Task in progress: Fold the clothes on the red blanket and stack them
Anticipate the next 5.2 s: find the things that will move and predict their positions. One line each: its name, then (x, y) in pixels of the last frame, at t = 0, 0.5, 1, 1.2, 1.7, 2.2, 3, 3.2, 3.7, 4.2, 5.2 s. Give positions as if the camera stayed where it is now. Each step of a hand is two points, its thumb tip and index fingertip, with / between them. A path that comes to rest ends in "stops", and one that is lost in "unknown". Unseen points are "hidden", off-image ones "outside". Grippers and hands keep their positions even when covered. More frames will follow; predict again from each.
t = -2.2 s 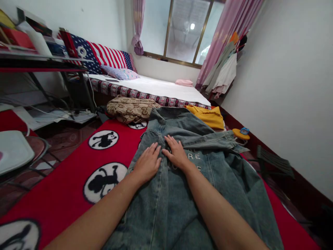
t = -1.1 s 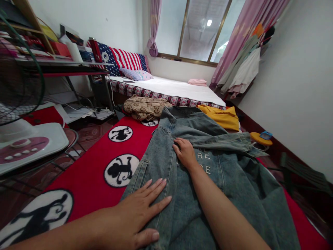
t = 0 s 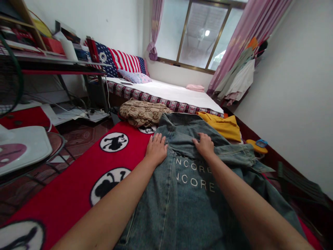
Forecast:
left hand: (167, 145)/(165, 137) (168, 146)/(169, 140) (168, 147)/(172, 144) (168, 147)/(173, 137) (168, 148)/(170, 139) (168, 147)/(170, 140) (169, 150)/(178, 147) (169, 151)/(178, 147) (169, 151)/(177, 147) (169, 151)/(177, 147) (169, 150)/(177, 143)
right hand: (194, 139)/(197, 136) (189, 131)/(186, 129) (171, 115)/(174, 116) (174, 114)/(175, 114) (170, 130)/(166, 130) (211, 142)/(210, 136) (239, 159)/(235, 143) (252, 153)/(250, 149) (263, 168)/(263, 166) (237, 171)/(233, 156) (245, 161)/(247, 162)

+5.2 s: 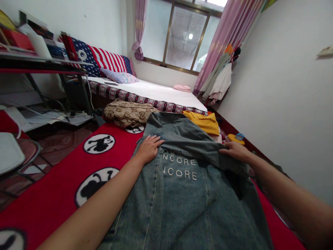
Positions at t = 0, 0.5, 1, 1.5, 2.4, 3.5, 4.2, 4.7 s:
blue denim jacket: (178, 174) (174, 177) (181, 186) (179, 169) (170, 168) (173, 173) (172, 174) (172, 170)
left hand: (156, 147)/(164, 140) (153, 144)/(158, 136) unknown
right hand: (221, 151)/(222, 152) (213, 122)/(213, 126) outside/(94, 226) (157, 180)/(147, 178) (172, 148)/(174, 148) (170, 204)/(149, 204) (163, 163)/(157, 155) (166, 157)/(163, 149)

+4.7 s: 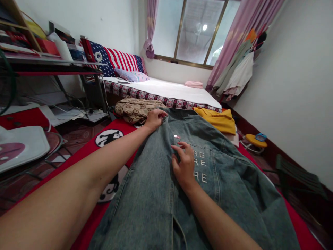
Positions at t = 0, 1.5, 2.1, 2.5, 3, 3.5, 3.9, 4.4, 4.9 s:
blue denim jacket: (180, 170) (182, 172) (183, 191) (178, 177) (174, 177) (165, 183) (166, 175) (168, 164) (169, 163)
left hand: (159, 120)/(165, 117) (165, 153)/(163, 142) (166, 160)/(177, 151) (162, 155)/(171, 142) (161, 152)/(170, 147) (151, 108)/(159, 104) (147, 132)/(153, 131) (164, 133)/(161, 138) (155, 131)/(150, 124)
right hand: (173, 155)/(170, 147) outside (196, 177)/(185, 148) outside/(243, 216) outside/(232, 229) outside/(197, 210) outside/(165, 214) (196, 164)/(194, 163) (198, 123)/(198, 123)

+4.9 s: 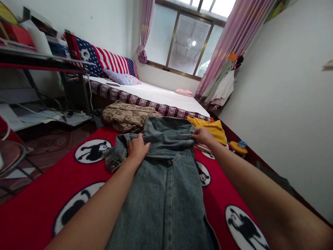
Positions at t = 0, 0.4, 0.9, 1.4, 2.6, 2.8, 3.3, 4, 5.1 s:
blue denim jacket: (164, 177) (161, 178) (160, 177) (157, 183) (160, 187) (166, 194) (163, 188) (168, 197) (162, 171)
left hand: (149, 142)/(143, 134) (144, 139)/(140, 132) (159, 149)/(156, 142) (160, 151)/(157, 142) (126, 125)/(135, 123) (143, 228)/outside (159, 224)/(171, 192) (155, 239)/outside (187, 210)/(195, 198)
right hand: (193, 134)/(192, 134) (181, 133)/(185, 128) (168, 148)/(172, 139) (164, 169)/(174, 154) (189, 155)/(183, 149) (208, 157)/(189, 151) (178, 176)/(180, 159) outside (183, 136)/(183, 130)

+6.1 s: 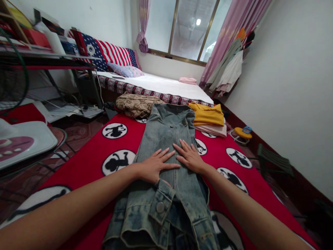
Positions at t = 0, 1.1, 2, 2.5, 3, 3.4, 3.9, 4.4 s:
blue denim jacket: (168, 154) (168, 159) (173, 135) (175, 125) (173, 126) (171, 151) (170, 152) (167, 160)
left hand: (169, 187)/(180, 165) (126, 174)/(141, 176) unknown
right hand: (177, 157)/(174, 144) (206, 180)/(193, 175) unknown

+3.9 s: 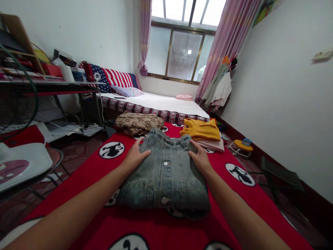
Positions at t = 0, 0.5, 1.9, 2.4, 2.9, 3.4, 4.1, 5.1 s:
blue denim jacket: (166, 172) (163, 182) (163, 183) (163, 183) (173, 109) (173, 168) (173, 168) (170, 173)
left hand: (150, 151)/(145, 138) (149, 159)/(151, 148) (150, 148)/(138, 142) (148, 149)/(140, 141) (148, 107)/(137, 89) (129, 185)/(145, 181) (152, 188)/(163, 179) (161, 161)/(161, 154)
right hand: (189, 151)/(192, 140) (185, 157)/(186, 146) (182, 154)/(195, 148) (183, 154)/(196, 150) (208, 112)/(224, 97) (207, 183)/(202, 174) (202, 187)/(199, 177) (177, 168)/(180, 158)

